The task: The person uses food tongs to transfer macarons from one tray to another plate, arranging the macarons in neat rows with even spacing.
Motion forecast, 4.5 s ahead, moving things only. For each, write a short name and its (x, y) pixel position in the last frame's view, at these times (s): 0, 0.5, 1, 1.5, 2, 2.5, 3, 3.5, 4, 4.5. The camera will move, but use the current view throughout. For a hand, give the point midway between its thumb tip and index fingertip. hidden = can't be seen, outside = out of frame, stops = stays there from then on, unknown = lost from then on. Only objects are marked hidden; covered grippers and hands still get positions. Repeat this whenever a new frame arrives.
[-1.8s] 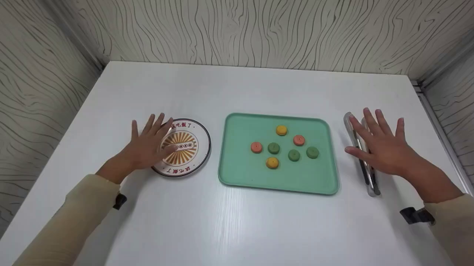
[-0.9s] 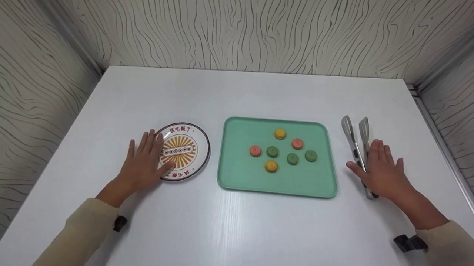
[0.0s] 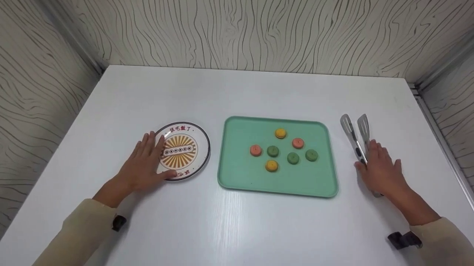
metal food tongs: (363, 154) (364, 152) (364, 151) (364, 150) (366, 146) (365, 139) (362, 138) (358, 141) (354, 143) (349, 147)
right hand: (370, 158) (373, 159) (370, 159) (371, 161) (375, 158) (376, 152) (371, 152) (366, 152) (362, 152) (356, 156)

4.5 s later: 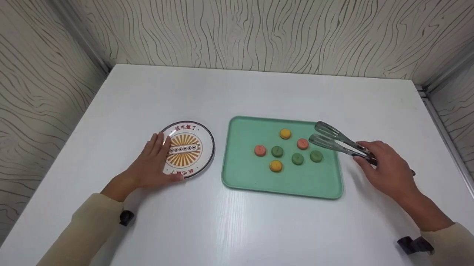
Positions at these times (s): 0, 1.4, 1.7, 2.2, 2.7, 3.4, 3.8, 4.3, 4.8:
metal food tongs: (354, 149) (353, 161) (352, 162) (349, 162) stops
right hand: (361, 157) (361, 171) (360, 172) (357, 172) stops

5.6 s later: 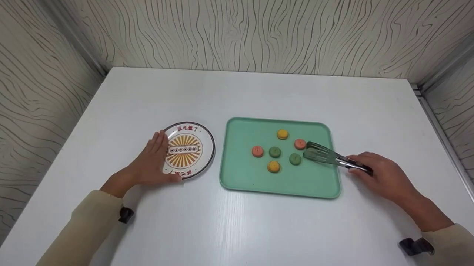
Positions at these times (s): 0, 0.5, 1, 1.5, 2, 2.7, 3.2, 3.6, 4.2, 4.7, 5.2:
metal food tongs: (343, 161) (343, 157) (343, 151) (335, 145) (325, 140) (304, 134) (289, 131) (276, 130) (257, 127) (246, 127) (235, 127)
green macaron: (313, 153) (313, 148) (311, 142) (303, 137) (293, 133) (273, 130) (260, 126) (246, 126) (228, 124) (219, 123) (209, 124)
right hand: (353, 172) (354, 170) (353, 163) (346, 156) (336, 151) (315, 145) (300, 142) (286, 139) (268, 137) (258, 136) (246, 135)

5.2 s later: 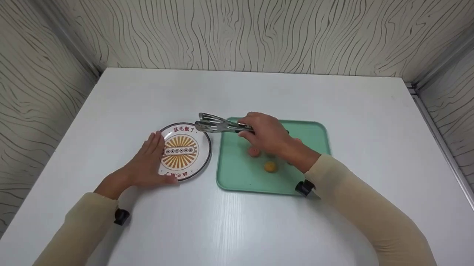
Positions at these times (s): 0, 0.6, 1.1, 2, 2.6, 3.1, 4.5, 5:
metal food tongs: (232, 127) (220, 129) (209, 131) (195, 135) (195, 135) (196, 135) (209, 135) (223, 132)
green macaron: (205, 124) (193, 126) (182, 129) (172, 132) stops
right hand: (243, 135) (231, 140) (219, 141) (206, 145) (206, 145) (207, 145) (221, 143) (234, 141)

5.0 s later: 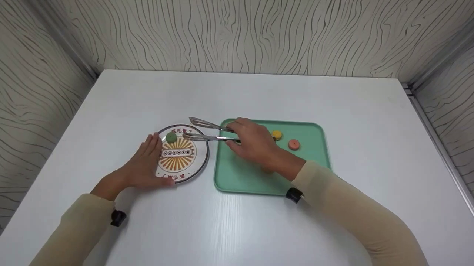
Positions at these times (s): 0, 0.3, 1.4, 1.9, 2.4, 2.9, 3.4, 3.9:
metal food tongs: (221, 134) (231, 130) (267, 132) (278, 137) (288, 141) (299, 145) (310, 146) (315, 148)
right hand: (232, 142) (242, 140) (276, 141) (287, 146) (297, 150) (308, 155) (319, 156) (326, 158)

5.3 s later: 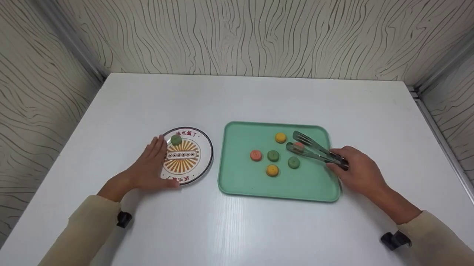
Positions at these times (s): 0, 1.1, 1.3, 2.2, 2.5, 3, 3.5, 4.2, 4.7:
metal food tongs: (324, 155) (325, 155) (325, 155) (325, 153) (324, 152) (320, 149) (314, 147) (304, 144) (297, 142)
pink macaron: (298, 146) (299, 143) (299, 143) (298, 142) (297, 140) (294, 138) (287, 136) (276, 134) (270, 134)
right hand: (334, 165) (335, 166) (335, 166) (335, 164) (335, 163) (331, 160) (325, 157) (314, 155) (307, 153)

